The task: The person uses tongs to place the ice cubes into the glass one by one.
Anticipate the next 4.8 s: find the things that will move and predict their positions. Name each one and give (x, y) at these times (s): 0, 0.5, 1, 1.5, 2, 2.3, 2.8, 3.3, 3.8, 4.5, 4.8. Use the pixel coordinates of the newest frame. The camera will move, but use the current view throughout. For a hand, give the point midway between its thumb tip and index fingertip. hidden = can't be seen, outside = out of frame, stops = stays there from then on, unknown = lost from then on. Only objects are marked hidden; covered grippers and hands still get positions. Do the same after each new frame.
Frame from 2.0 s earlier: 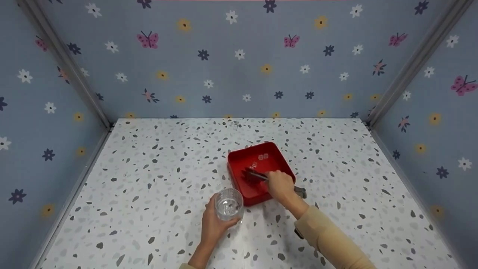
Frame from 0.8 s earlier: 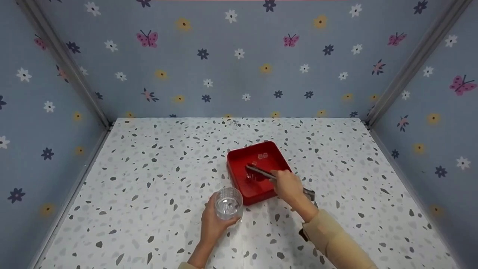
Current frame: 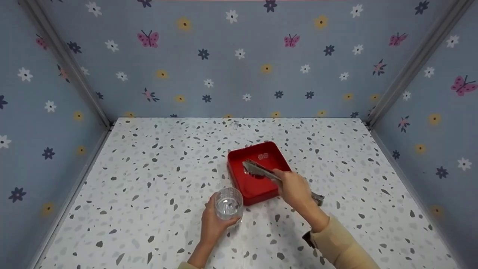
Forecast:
metal tongs: (281, 180) (276, 187) (272, 196) (269, 199) (269, 199) (270, 196) (278, 190) (283, 184) (285, 183) (280, 182) (277, 181)
clear ice cube: (246, 167) (238, 172) (230, 186) hidden hidden hidden hidden hidden hidden hidden hidden
right hand: (266, 174) (262, 180) (256, 189) (253, 193) (252, 192) (255, 190) (263, 184) (269, 178) (272, 177) (268, 178) (267, 175)

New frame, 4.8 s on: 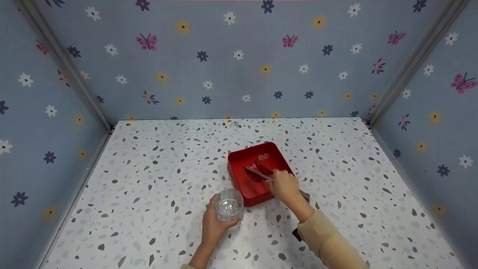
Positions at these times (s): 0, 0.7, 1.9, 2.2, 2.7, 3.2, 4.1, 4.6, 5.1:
metal tongs: (277, 182) (273, 179) (274, 177) (274, 177) (275, 177) (278, 176) (281, 178) (276, 185) (270, 195)
clear ice cube: (251, 168) (251, 168) (251, 167) (250, 167) (251, 167) (252, 163) (250, 158) (240, 164) (231, 175)
right hand: (267, 176) (263, 173) (262, 172) (262, 172) (262, 172) (266, 169) (268, 171) (260, 178) (255, 189)

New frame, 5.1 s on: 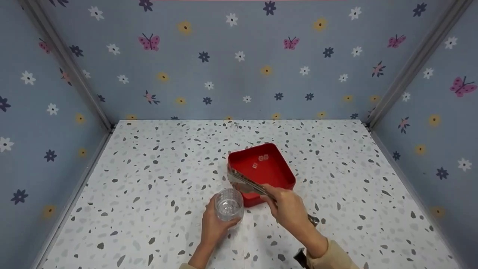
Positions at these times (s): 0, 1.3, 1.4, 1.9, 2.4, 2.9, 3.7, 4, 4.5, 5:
metal tongs: (270, 195) (270, 199) (271, 198) (278, 191) (283, 180) (284, 175) (281, 174) (279, 176) stops
right hand: (255, 189) (255, 192) (256, 191) (265, 183) (269, 173) (272, 167) (269, 166) (266, 168) stops

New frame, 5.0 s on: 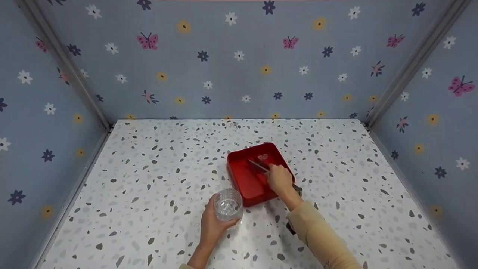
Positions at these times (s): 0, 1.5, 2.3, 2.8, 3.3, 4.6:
metal tongs: (275, 176) (277, 176) (280, 178) (278, 182) (273, 189) (266, 203)
clear ice cube: (254, 165) (255, 163) (253, 161) (247, 163) (238, 169) hidden
right hand: (263, 168) (265, 169) (268, 172) (263, 176) (258, 183) (251, 196)

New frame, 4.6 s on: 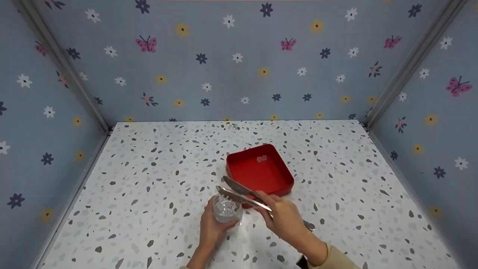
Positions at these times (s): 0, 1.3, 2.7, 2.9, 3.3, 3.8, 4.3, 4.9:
metal tongs: (265, 205) (282, 183) (282, 172) stops
right hand: (250, 198) (269, 174) (269, 165) stops

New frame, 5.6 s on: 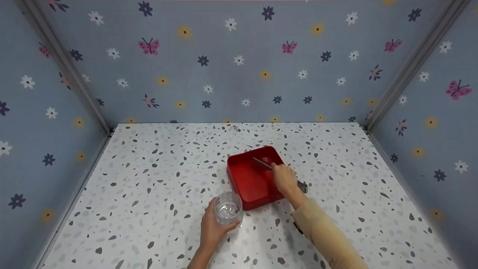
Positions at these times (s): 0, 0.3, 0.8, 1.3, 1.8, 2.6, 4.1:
metal tongs: (280, 173) (281, 173) (285, 175) (283, 183) (277, 193) (269, 203) (283, 194)
clear ice cube: (258, 161) (257, 158) (257, 157) (250, 163) (240, 174) (227, 187) hidden
right hand: (269, 166) (271, 165) (272, 167) (269, 175) (263, 186) (255, 198) (268, 184)

